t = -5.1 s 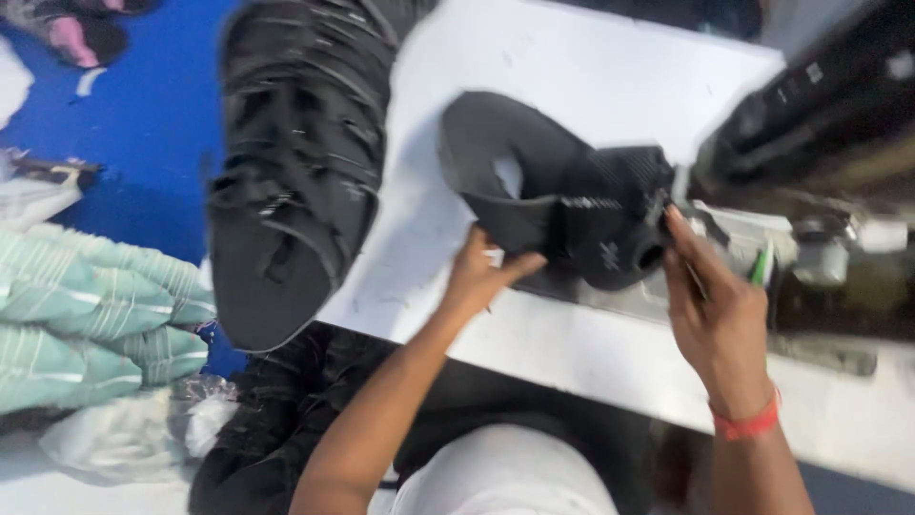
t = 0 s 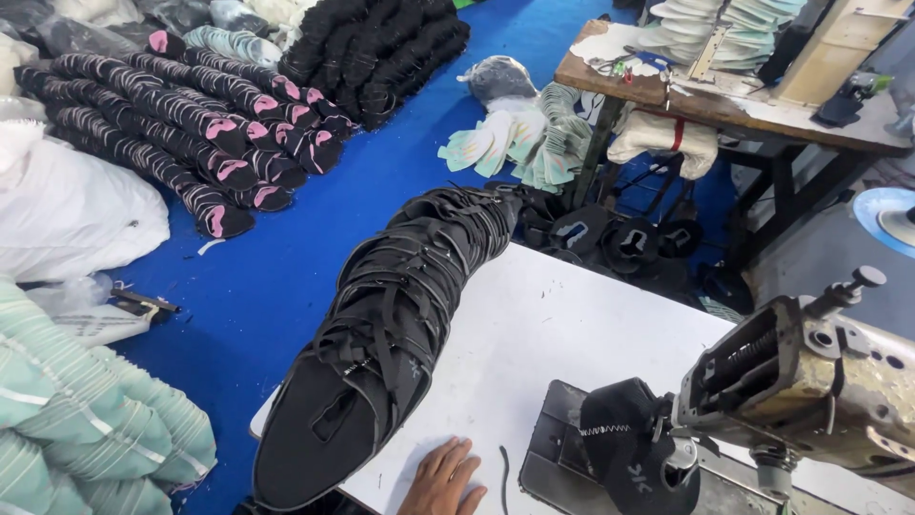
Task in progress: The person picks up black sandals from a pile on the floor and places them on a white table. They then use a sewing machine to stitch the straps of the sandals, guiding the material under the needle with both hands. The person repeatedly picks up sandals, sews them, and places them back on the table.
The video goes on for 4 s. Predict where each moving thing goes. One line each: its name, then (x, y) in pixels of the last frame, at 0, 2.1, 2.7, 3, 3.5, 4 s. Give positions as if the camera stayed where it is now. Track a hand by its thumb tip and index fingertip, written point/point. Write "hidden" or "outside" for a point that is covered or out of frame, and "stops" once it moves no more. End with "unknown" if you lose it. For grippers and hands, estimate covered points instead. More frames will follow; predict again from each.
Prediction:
black knit shoe upper with strap: (636, 446) (636, 446) (615, 446) (632, 443) (630, 437) (622, 381)
small green-handled thread snips: hidden hidden outside (666, 513) outside (685, 465)
left hand: (480, 489)/(473, 463) (531, 418)/(521, 396) (590, 417)/(599, 406) (624, 464)/(622, 441) (594, 442)/(606, 447) (619, 390)/(623, 393)

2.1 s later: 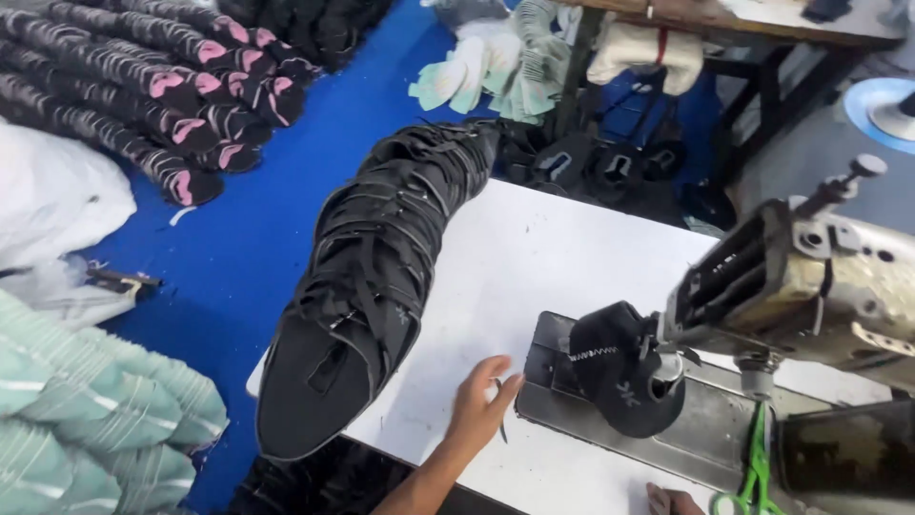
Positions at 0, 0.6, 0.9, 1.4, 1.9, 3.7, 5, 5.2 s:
black knit shoe upper with strap: (626, 372) (600, 396) (617, 391) (615, 386) (602, 333) (594, 443) (635, 450) (632, 432)
small green-handled thread snips: hidden outside (651, 454) (656, 458) (668, 406) hidden outside (695, 507)
left hand: (519, 379)/(508, 360) (572, 371)/(582, 360) (609, 413)/(606, 391) (578, 395)/(590, 399) (598, 342)/(603, 345) (581, 454)/(551, 442) (624, 447)/(613, 442) (626, 415)/(609, 421)
right hand: (643, 487)/(654, 501) (634, 476)/(661, 456) (655, 436)/(649, 400) (656, 422)/(646, 396) (670, 389)/(665, 363) (809, 477)/(836, 457) (636, 488)/(630, 489) (640, 484)/(645, 473)

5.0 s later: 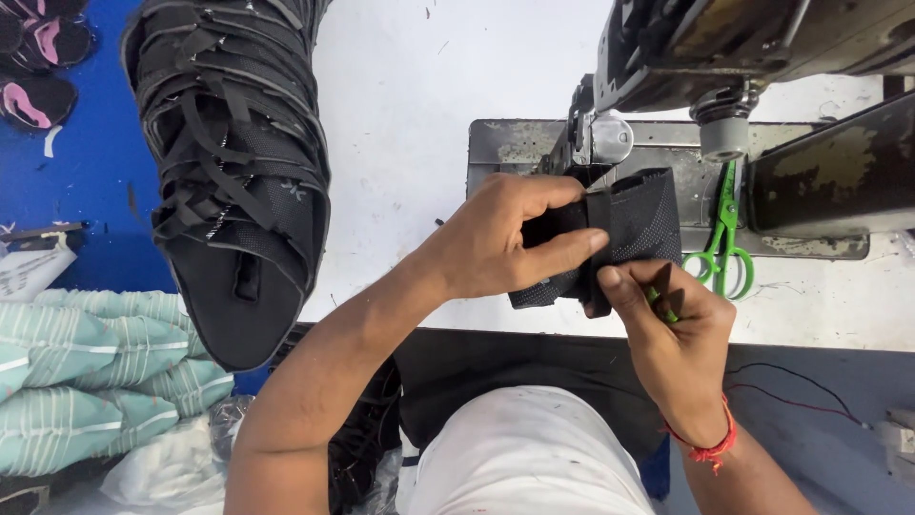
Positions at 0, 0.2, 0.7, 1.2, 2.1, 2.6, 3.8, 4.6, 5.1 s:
black knit shoe upper with strap: (608, 236) (603, 216) (608, 211) (576, 266) (580, 227) (580, 202) (583, 178) (571, 174) (568, 171)
small green-handled thread snips: (662, 302) (681, 279) (689, 273) (683, 228) hidden hidden hidden (617, 261) (613, 262)
left hand: (590, 240)/(577, 237) (590, 199)/(571, 212) (600, 190)/(592, 198) (581, 231)/(565, 240) (576, 198)/(563, 212) (576, 165)/(567, 177) (577, 158)/(566, 136) (557, 217)/(550, 166) (559, 215)/(551, 164)
right hand: (611, 277)/(605, 279) (617, 270)/(622, 257) (619, 268)/(647, 243) (625, 236)/(626, 205) (639, 155)/(639, 143) (616, 160)/(625, 144) (633, 132)/(626, 110) (594, 223)/(583, 205) (594, 220)/(580, 206)

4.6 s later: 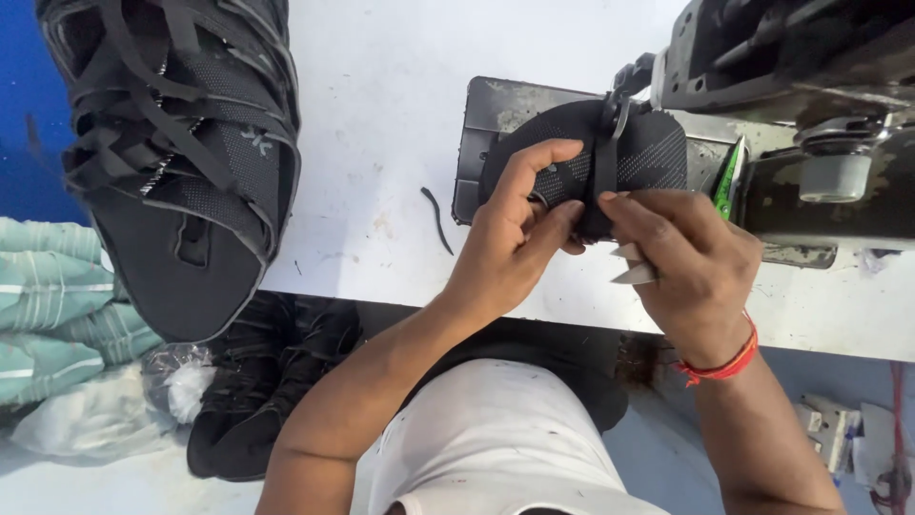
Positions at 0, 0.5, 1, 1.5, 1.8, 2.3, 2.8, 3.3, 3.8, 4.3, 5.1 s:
black knit shoe upper with strap: (598, 160) (591, 155) (596, 144) (597, 137) (580, 144) (590, 173) (601, 208) (571, 172) (578, 138) stops
small green-handled thread snips: (639, 266) (635, 267) (622, 271) (680, 243) (670, 216) (681, 195) (671, 198) (663, 200) (655, 202) (643, 197) (643, 187)
left hand: (575, 209)/(573, 147) (576, 205)/(573, 144) (588, 185)/(575, 134) (597, 195)/(573, 133) (591, 171)/(568, 116) (593, 161)/(569, 104) (592, 177)/(572, 120) (563, 169)/(560, 150) (586, 136)/(567, 92) (587, 137)/(562, 93) (585, 124)/(563, 78)
right hand: (615, 218)/(609, 199) (615, 215)/(605, 199) (610, 229)/(599, 198) (632, 198)/(648, 166) (635, 183)/(646, 149) (653, 167)/(661, 139) (680, 192)/(679, 175) (730, 170)/(737, 175) (684, 203)/(640, 129) (672, 190)/(636, 123) (660, 186)/(640, 118)

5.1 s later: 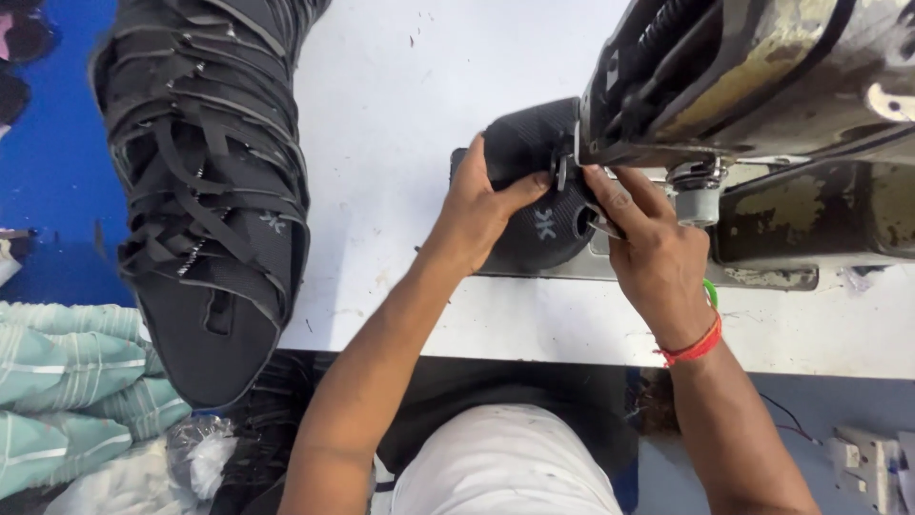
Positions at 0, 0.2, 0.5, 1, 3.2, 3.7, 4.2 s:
black knit shoe upper with strap: (540, 186) (543, 184) (550, 193) (534, 198) (525, 170) stops
black knit shoe upper with strap: (217, 305) (217, 305) (217, 305) hidden (184, 347) (183, 364) (525, 298)
small green-handled thread snips: (605, 225) (608, 231) (605, 253) (600, 291) hidden hidden hidden
left hand: (547, 178)/(528, 142) (550, 174)/(537, 133) (516, 189)/(520, 172) (526, 237)/(529, 229) (222, 272)/(230, 278) (337, 390)/(329, 384) (579, 412)/(551, 400)
right hand: (622, 223)/(590, 169) (629, 224)/(594, 170) (629, 224)/(632, 208) (578, 256)/(577, 225) unknown

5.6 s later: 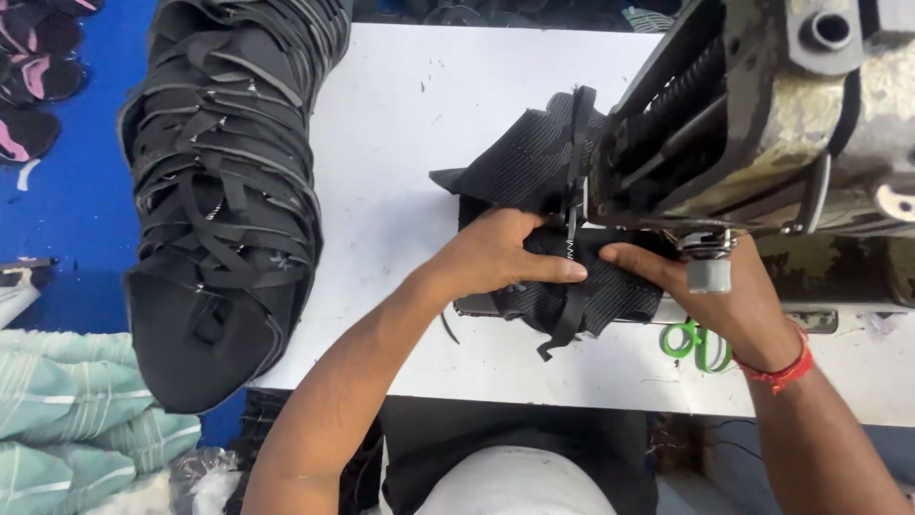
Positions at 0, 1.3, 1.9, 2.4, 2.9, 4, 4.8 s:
black knit shoe upper with strap: (579, 286) (566, 293) (553, 302) (565, 281) (578, 267) stops
small green-handled thread snips: hidden hidden (607, 366) hidden hidden (603, 395) (647, 316)
left hand: (578, 279)/(559, 262) (573, 284)/(546, 264) (528, 255)/(503, 201) (548, 317)/(531, 239) (589, 305)/(573, 240) (571, 292)/(566, 235) (569, 299)/(555, 243)
right hand: (604, 260)/(619, 231) (619, 264)/(632, 242) (581, 340)/(572, 315) (632, 311)/(640, 297) (631, 321)/(639, 307) (585, 360)/(576, 335) (608, 291)/(614, 265)

